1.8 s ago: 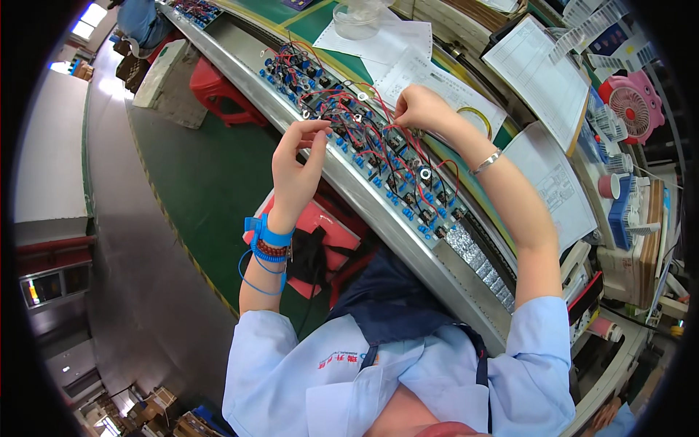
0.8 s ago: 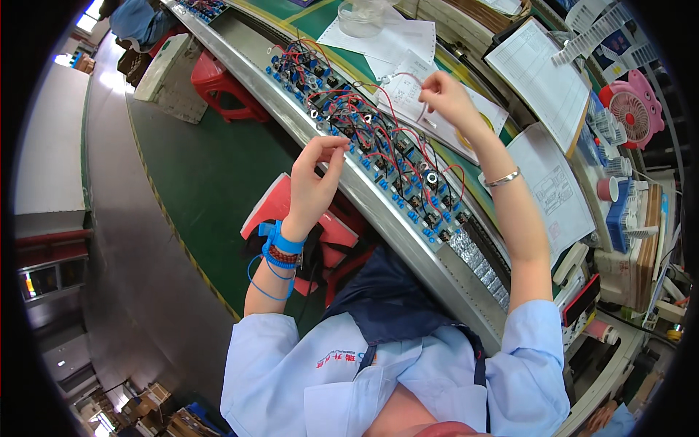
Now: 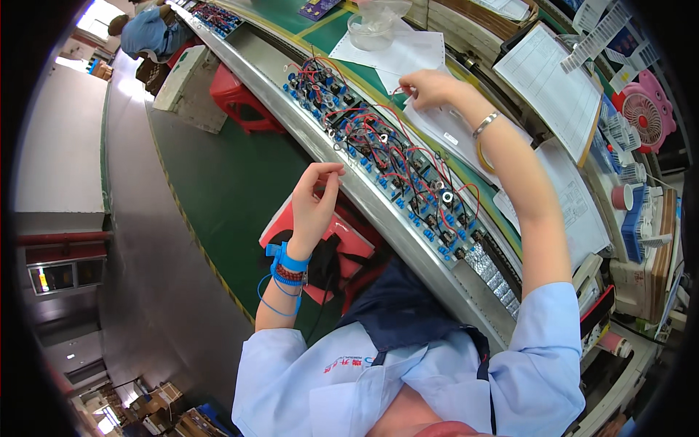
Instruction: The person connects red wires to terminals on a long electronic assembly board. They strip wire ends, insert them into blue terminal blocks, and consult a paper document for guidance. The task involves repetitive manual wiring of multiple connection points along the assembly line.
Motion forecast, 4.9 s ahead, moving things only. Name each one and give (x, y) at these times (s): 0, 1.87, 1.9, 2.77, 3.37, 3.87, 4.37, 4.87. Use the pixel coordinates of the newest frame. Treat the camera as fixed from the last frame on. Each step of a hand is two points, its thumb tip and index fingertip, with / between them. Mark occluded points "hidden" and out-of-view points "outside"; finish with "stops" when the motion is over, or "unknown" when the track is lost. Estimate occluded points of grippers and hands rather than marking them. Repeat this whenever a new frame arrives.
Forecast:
loose red wire with ring terminal: (402, 90) (448, 290) (448, 293) (438, 305) (430, 294) (432, 294) (432, 288) (426, 306)
left hand: (336, 176)/(340, 167) (416, 270)/(426, 265) (416, 272)/(427, 267) (407, 288)/(415, 284) (402, 283)/(407, 277) (403, 282)/(409, 276) (403, 278)/(409, 272) (401, 288)/(406, 285)
right hand: (418, 104)/(411, 94) outside/(516, 428) outside/(515, 430) (475, 185)/(479, 181) (459, 191)/(466, 190) (454, 205)/(459, 195) (483, 210)/(483, 195) (493, 276)/(494, 274)

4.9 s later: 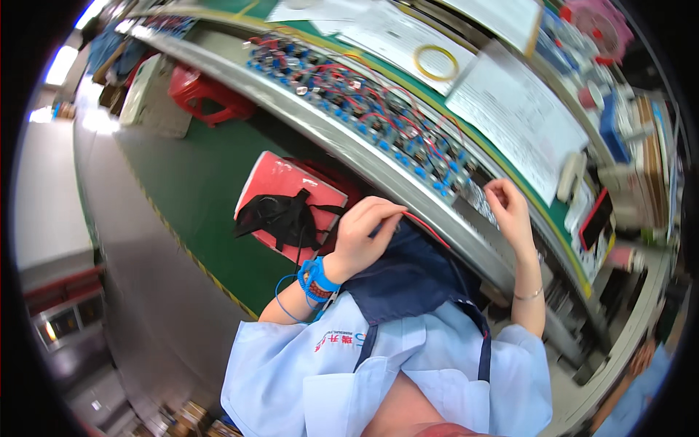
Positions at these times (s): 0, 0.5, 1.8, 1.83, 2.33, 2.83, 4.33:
loose red wire with ring terminal: (426, 226) (418, 249) (451, 272) (454, 274) (457, 291) (460, 296) hidden
circuit board with blue components and wires: (431, 158) (430, 158) (500, 222) (502, 222) (505, 227) stops
left hand: (396, 215)/(401, 208) (392, 235)/(398, 230) (431, 254)/(441, 251) (434, 256)/(445, 253) (441, 271)/(453, 270) (445, 275)/(455, 275) unknown
right hand: (486, 193)/(486, 192) (463, 191)/(459, 192) (527, 255)/(525, 260) (529, 257)/(528, 262) (515, 270)/(517, 265) (526, 281)/(531, 278) (521, 276)/(524, 271)

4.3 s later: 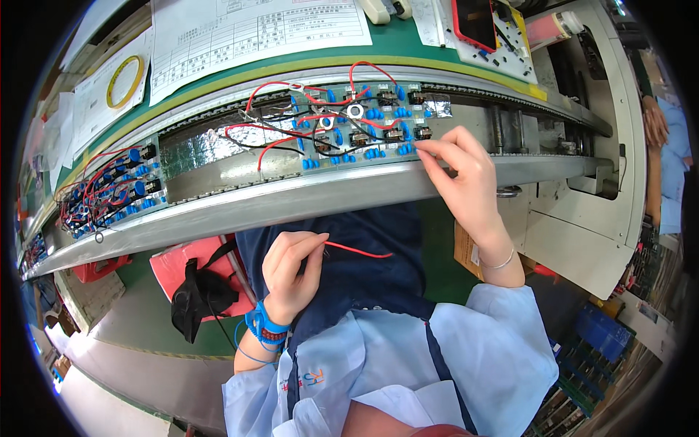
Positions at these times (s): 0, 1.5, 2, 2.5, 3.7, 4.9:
loose red wire with ring terminal: hidden (357, 253) (362, 251) (360, 251) (365, 250) (363, 221)
circuit board with blue components and wires: (360, 126) (384, 123) (384, 123) (384, 123) (402, 124) (415, 120)
right hand: (425, 157)/(425, 148) (458, 141)/(458, 130) (463, 145)/(463, 140) (463, 153)/(464, 148) (472, 154)/(478, 146) (480, 167)/(477, 168)

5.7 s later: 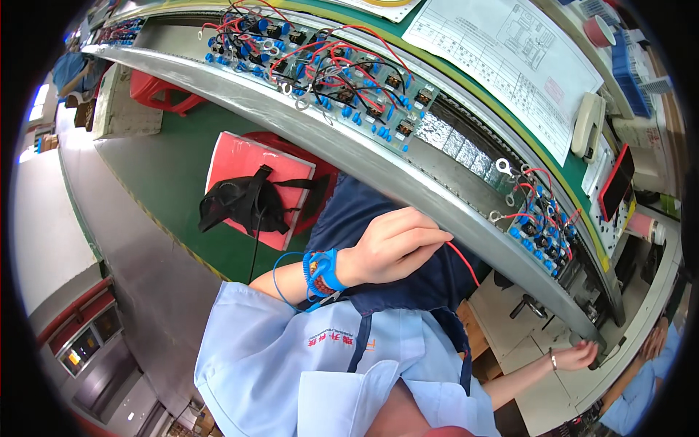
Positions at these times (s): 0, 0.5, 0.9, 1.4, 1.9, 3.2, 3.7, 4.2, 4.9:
loose red wire with ring terminal: (464, 260) (435, 272) (462, 287) (485, 297) (478, 207) (415, 189) (422, 188) (574, 41) (540, 47)
paper sheet with circuit diagram: (508, 60) (508, 60) (508, 60) (508, 60) (508, 60) (508, 54) (645, 109) (620, 102) (562, 78)
beige stapler: (588, 126) (588, 126) (588, 126) (588, 126) (588, 126) (588, 126) (588, 126) (588, 126) (637, 154)
left hand: (436, 242)/(447, 234) (409, 252)/(427, 248) (438, 275)/(460, 273) (467, 282)/(484, 281) (452, 238)/(460, 237) (450, 196)/(454, 195) (445, 194)/(446, 191) (574, 57)/(563, 42) (516, 56)/(518, 46)
right hand: (591, 346)/(595, 344) (453, 303)/(458, 282) (473, 304)/(478, 297) (492, 309)/(497, 303) (599, 202)/(617, 184) (542, 23)/(548, 13) unknown

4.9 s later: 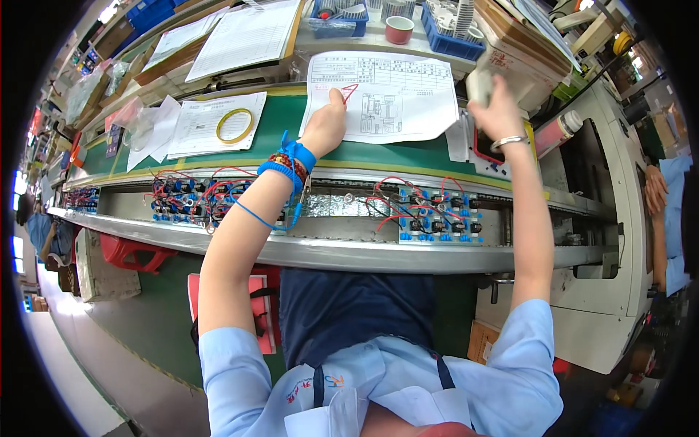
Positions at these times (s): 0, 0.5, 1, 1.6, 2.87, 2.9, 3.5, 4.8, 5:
loose red wire with ring terminal: (349, 91) (352, 87) (273, 263) (330, 292) (367, 299) (374, 300) (364, 309) (387, 312) (390, 306)
circuit board with blue components and wires: (439, 216) (439, 216) (439, 216) (424, 216) (412, 213) stops
paper sheet with circuit diagram: (382, 96) (382, 99) (378, 115) stops
beige stapler: (479, 87) (445, 104) (444, 115) stops
arched red wire with ring terminal: (449, 177) (449, 177) (449, 177) (449, 177) (449, 177) (449, 177) (449, 177) (449, 177) (419, 175)
left hand: (339, 112)/(336, 103) (341, 104)/(334, 99) (322, 268)/(325, 268) (371, 293)/(373, 284) (367, 266)/(361, 257) (366, 267)/(361, 257) (363, 264)/(356, 261) (365, 272)/(361, 265) (367, 271)/(361, 263)
right hand: (472, 101)/(494, 77) (432, 107)/(461, 79) (504, 215)/(494, 211) (480, 221)/(472, 218) (495, 174)/(485, 170) (494, 174)/(485, 170) (492, 174)/(484, 169) (444, 183)/(439, 170) (433, 186)/(428, 177)

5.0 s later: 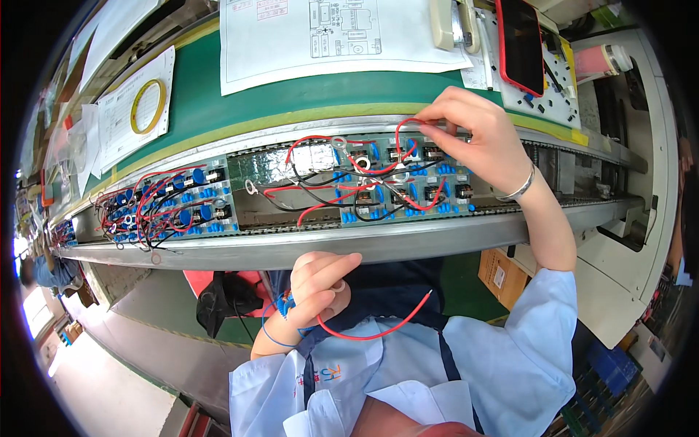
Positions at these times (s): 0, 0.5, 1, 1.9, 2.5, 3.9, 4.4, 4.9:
loose red wire with ring terminal: (374, 336) (374, 334) (391, 304) (401, 305) (595, 204) (209, 33) (221, 42) (220, 47)
yellow tape roll: (149, 106) (149, 106) (149, 106) (149, 106) (149, 106) (162, 37) (171, 44) (172, 49)
white printed paper form: (134, 111) (134, 111) (134, 111) (134, 111) (134, 111) (124, 99) (108, 96) (103, 95)
arched red wire with ring terminal: (410, 120) (452, 118) (444, 157) (444, 157) (444, 157) hidden hidden hidden
left hand: (343, 276)/(327, 288) (343, 273)/(328, 288) (341, 276)/(340, 278) (379, 309)/(387, 307) (307, 286)/(311, 281) (101, 124)/(104, 115) (91, 129)/(91, 120) (88, 133)/(88, 124)
right hand: (433, 132)/(424, 119) (457, 127)/(460, 125) (473, 156)/(470, 136) (426, 300)/(418, 296) (590, 221)/(575, 210) (180, 45)/(190, 37) (192, 53)/(202, 44) (191, 57)/(203, 46)

